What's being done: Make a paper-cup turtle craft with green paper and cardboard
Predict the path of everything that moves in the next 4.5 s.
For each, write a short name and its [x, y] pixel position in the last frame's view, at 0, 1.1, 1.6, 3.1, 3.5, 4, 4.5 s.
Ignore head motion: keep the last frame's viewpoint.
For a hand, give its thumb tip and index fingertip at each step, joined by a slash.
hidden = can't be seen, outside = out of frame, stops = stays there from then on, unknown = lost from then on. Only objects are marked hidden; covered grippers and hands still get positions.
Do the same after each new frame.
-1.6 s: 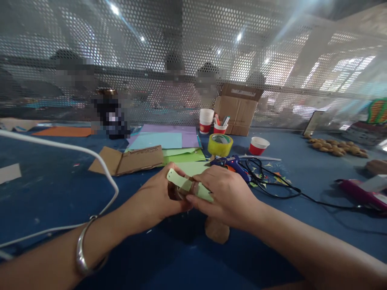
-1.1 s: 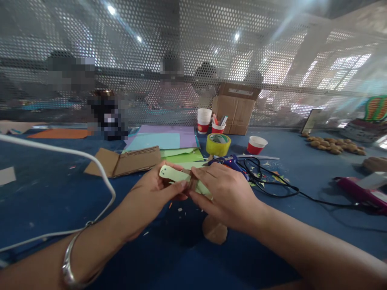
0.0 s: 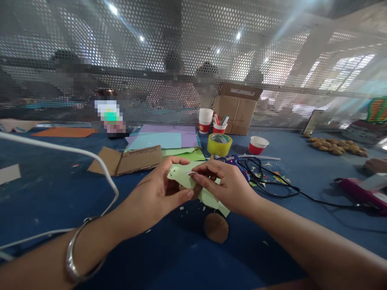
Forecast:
green paper turtle with cardboard body: [195, 185] [195, 183] [197, 177] [197, 180] [194, 179] [197, 171] [192, 177]
red and white paper cup bottom: [189, 179] [186, 182] [183, 180] [184, 183] [182, 179] [175, 177] [177, 175]
red and white paper cup bottom: hidden hidden hidden [193, 184] [189, 178] [184, 176] [185, 175]
left hand: [197, 191]/[190, 164] [192, 186]/[181, 148] [191, 182]/[179, 149] [197, 191]/[188, 177] [197, 189]/[187, 174] [191, 185]/[187, 167] [188, 187]/[183, 159]
right hand: [195, 177]/[192, 174] [196, 177]/[192, 171] [192, 183]/[193, 166] [200, 192]/[188, 181] [201, 191]/[188, 176] [207, 175]/[194, 178] [198, 183]/[191, 170]

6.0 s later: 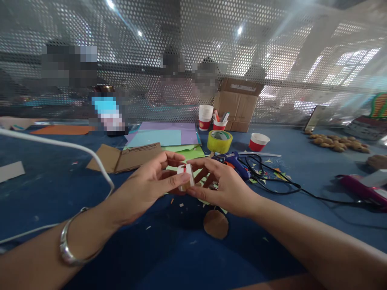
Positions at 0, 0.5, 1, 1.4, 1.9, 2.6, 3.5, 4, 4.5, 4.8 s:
green paper turtle with cardboard body: [192, 185] [192, 185] [192, 185] [191, 187] [205, 155] [190, 172] [194, 167] [191, 173] [193, 185] [193, 189]
red and white paper cup bottom: [182, 176] [175, 171] [172, 163] [176, 160] [181, 162] [183, 168] hidden hidden [193, 188] [193, 190]
red and white paper cup bottom: [189, 175] [209, 181] [212, 181] [214, 181] stops
left hand: [192, 171]/[187, 162] [182, 166]/[182, 159] [179, 161]/[176, 150] [179, 167]/[174, 150] [184, 172]/[171, 149] [193, 167]/[180, 154] [194, 169]/[183, 154] [190, 167]/[181, 153] [193, 172]/[191, 169] [194, 174]/[192, 174]
right hand: [189, 191]/[185, 165] [213, 192]/[205, 175] [193, 202]/[196, 190] [191, 194]/[196, 187] [213, 155]/[210, 158] [191, 181]/[188, 171] [193, 178]/[194, 157] [196, 177]/[191, 161] [199, 174]/[194, 171] [199, 175]/[194, 174]

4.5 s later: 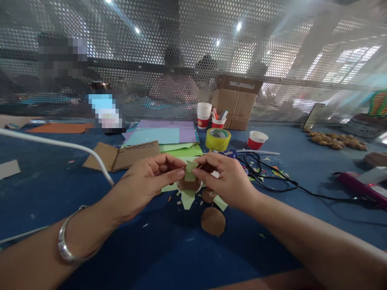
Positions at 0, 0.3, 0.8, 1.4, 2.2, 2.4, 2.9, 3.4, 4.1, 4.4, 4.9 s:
green paper turtle with cardboard body: [189, 183] [189, 186] [189, 192] [189, 198] [189, 192] [188, 189] [187, 188] [187, 189] stops
red and white paper cup bottom: [189, 185] [189, 188] [189, 194] [189, 200] [190, 193] [188, 191] [187, 190] [187, 190] stops
left hand: [189, 170]/[187, 167] [190, 172]/[188, 172] [191, 178]/[185, 183] [190, 184]/[183, 187] [194, 192]/[189, 178] [192, 190]/[187, 175] [191, 184]/[190, 175] [194, 181]/[190, 178] [196, 182]/[190, 181] [193, 175]/[188, 178] [192, 175]/[188, 176]
right hand: [196, 172]/[190, 169] [195, 173]/[190, 172] [190, 176]/[192, 178] [188, 180]/[203, 186] [188, 174]/[199, 181] [189, 172]/[199, 181] [192, 175]/[202, 182] [193, 172]/[205, 181] [190, 176]/[202, 182] [189, 177]/[200, 181] [190, 173]/[201, 181]

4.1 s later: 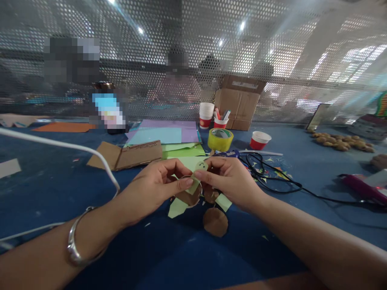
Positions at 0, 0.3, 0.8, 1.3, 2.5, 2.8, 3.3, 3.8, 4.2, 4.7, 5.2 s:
green paper turtle with cardboard body: [189, 192] [187, 190] [188, 190] [188, 189] [189, 188] [189, 188] [190, 186] [190, 187] [185, 183] [184, 167] [185, 165]
red and white paper cup bottom: [189, 193] [187, 191] [188, 191] [188, 190] [189, 189] [189, 189] [189, 186] [190, 187] [184, 183] [182, 167] [181, 169]
left hand: [199, 181]/[193, 181] [196, 175]/[191, 178] [195, 175]/[191, 176] [196, 173]/[190, 176] [197, 174]/[192, 175] [197, 173]/[191, 174] [195, 173]/[190, 170] [198, 178]/[194, 176] [192, 170]/[192, 166] [189, 164]/[185, 158] [188, 163]/[183, 161]
right hand: [193, 176]/[205, 182] [193, 177]/[203, 181] [193, 173]/[204, 181] [194, 173]/[204, 180] [196, 170]/[206, 180] [195, 170]/[207, 179] [197, 169]/[205, 177] [196, 171]/[204, 178] [195, 173]/[200, 176] [197, 168]/[198, 166] [191, 173]/[198, 177]

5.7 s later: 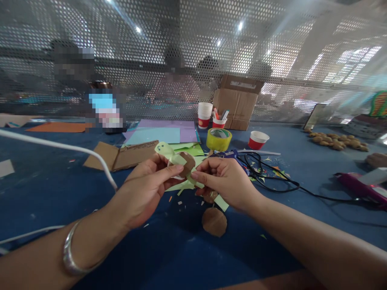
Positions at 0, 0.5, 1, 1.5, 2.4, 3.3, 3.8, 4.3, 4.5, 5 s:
green paper turtle with cardboard body: [184, 165] [172, 155] [168, 158] [168, 156] [168, 148] [172, 157] [185, 166] [188, 181] [188, 181] [190, 176]
red and white paper cup bottom: [180, 169] [170, 162] [168, 162] [168, 160] [164, 152] [175, 151] [186, 161] [187, 173] [188, 173] [188, 169]
red and white paper cup bottom: [217, 183] [217, 181] [203, 183] [198, 183] stops
small metal scissors: hidden [223, 191] [223, 191] [224, 186] [216, 161] [212, 155] [211, 163] [205, 168] [205, 167] [207, 163]
left hand: [189, 163]/[186, 161] [176, 155]/[173, 158] [170, 157]/[172, 155] [171, 156]/[167, 157] [170, 154]/[160, 157] [179, 161]/[181, 152] [192, 169]/[186, 164] [197, 172]/[198, 177] [196, 169]/[199, 175] [193, 164]/[199, 167]
right hand: [188, 174]/[194, 177] [222, 180]/[227, 185] [220, 180]/[214, 181] [223, 188]/[222, 188] [213, 154]/[217, 165] [203, 161]/[212, 163] [197, 172]/[208, 164] [198, 176]/[201, 171] [199, 173]/[201, 170] [200, 169]/[202, 167]

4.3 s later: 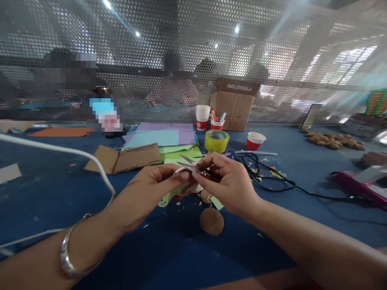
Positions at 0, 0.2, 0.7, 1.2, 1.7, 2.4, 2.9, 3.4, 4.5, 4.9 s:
green paper turtle with cardboard body: [184, 182] [185, 182] [186, 178] [190, 177] [185, 172] [182, 169] [179, 167] hidden [180, 175] [180, 175]
red and white paper cup bottom: [183, 175] [184, 175] [185, 171] [189, 170] [184, 167] [179, 163] [175, 161] [174, 162] [176, 167] [176, 167]
small metal scissors: [200, 169] [200, 168] [202, 165] [202, 162] [203, 163] [193, 166] [193, 166] [191, 166] [206, 167] [206, 168]
left hand: [192, 173]/[195, 179] [192, 171]/[195, 176] [189, 166]/[195, 169] [191, 168]/[198, 167] [192, 172]/[192, 167] unknown
right hand: [194, 177]/[197, 173] [195, 175]/[197, 172] [196, 171]/[198, 169] [198, 170]/[200, 166] [196, 169]/[202, 166] [195, 167]/[195, 186] [194, 165]/[199, 188] [191, 169]/[205, 189] [201, 176]/[216, 178] [203, 177]/[214, 178]

